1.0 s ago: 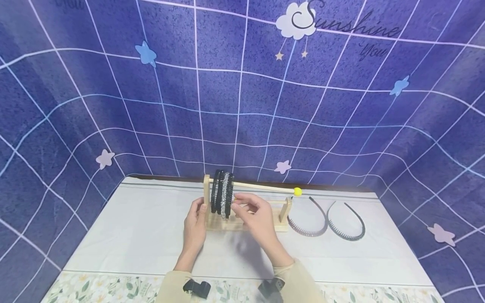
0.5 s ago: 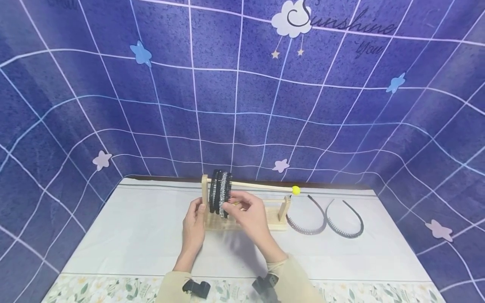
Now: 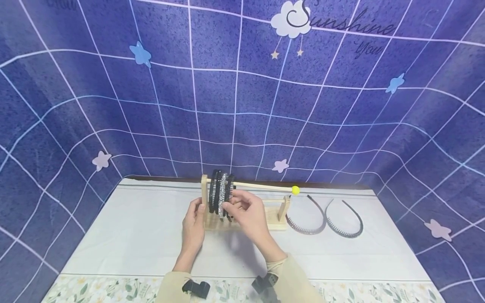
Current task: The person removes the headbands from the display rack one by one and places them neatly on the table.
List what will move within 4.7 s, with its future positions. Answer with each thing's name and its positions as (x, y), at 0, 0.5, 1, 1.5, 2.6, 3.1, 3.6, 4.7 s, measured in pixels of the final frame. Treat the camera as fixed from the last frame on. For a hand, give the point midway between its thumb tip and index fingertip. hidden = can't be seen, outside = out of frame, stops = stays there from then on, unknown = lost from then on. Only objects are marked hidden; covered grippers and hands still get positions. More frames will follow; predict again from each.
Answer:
black toothed headband: (230, 194) (233, 192) (239, 187) (247, 184) (258, 177) (265, 178) (277, 177) (297, 175)
right hand: (221, 199) (225, 198) (232, 194) (240, 191) (253, 186) (259, 185) (273, 183) (295, 181)

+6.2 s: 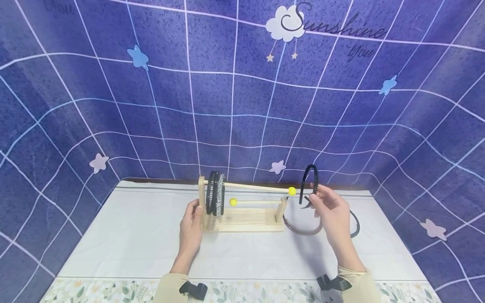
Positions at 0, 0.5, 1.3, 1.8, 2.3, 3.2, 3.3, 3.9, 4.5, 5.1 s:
black toothed headband: (309, 185) (316, 190) (331, 194) (338, 195) (343, 200) (355, 208) (355, 208) (365, 211) (371, 217) (377, 228)
right hand: (307, 191) (312, 196) (327, 203) (337, 207) (347, 209) (360, 217) (360, 218) (369, 223) (379, 227) (388, 236)

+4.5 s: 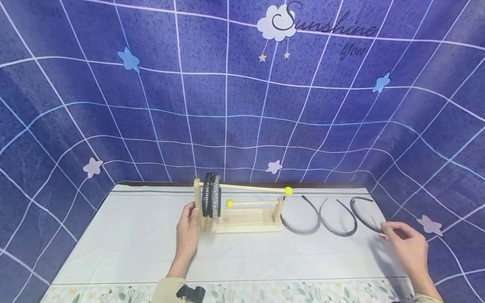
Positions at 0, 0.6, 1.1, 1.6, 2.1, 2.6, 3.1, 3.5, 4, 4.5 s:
black toothed headband: (368, 215) (374, 226) (378, 229) (378, 229) (378, 228) (377, 227) (375, 223) (373, 220) stops
right hand: (376, 225) (385, 234) (391, 237) (387, 235) (380, 236) (368, 238) (374, 238) (376, 237) (370, 227) (342, 210)

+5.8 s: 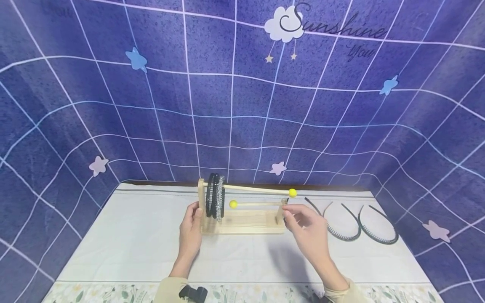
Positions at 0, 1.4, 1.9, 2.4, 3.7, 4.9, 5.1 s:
silver rhinestone headband: (220, 197) (220, 197) (220, 197) (221, 193) (235, 183) (261, 177) (265, 177)
right hand: (278, 211) (226, 203) (217, 198) (213, 196) (231, 184) (262, 177) (266, 177)

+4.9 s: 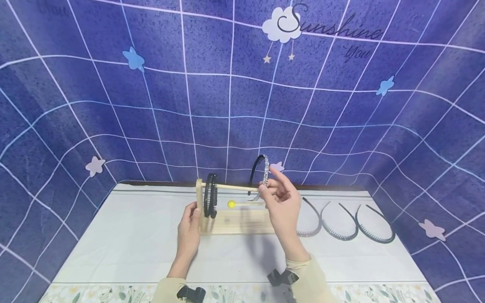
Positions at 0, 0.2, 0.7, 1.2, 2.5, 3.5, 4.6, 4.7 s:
silver rhinestone headband: (259, 177) (263, 177) (276, 178) (289, 175) (312, 175) (311, 180) (319, 188) (319, 191)
right hand: (260, 177) (264, 177) (280, 179) (294, 177) (319, 177) (317, 181) (322, 201) (323, 203)

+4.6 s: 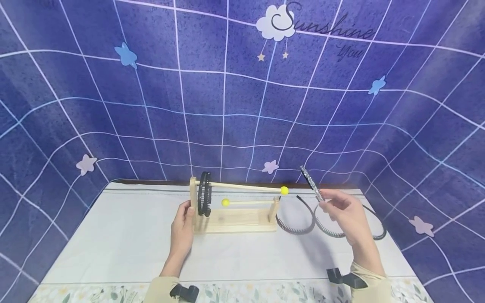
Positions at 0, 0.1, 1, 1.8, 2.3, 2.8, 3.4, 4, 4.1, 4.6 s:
silver rhinestone headband: (312, 186) (313, 189) (312, 217) (305, 245) (305, 256) (305, 261) stops
right hand: (315, 198) (317, 201) (321, 233) (315, 265) (316, 274) (317, 280) (318, 281) (312, 265) (309, 261) (297, 238)

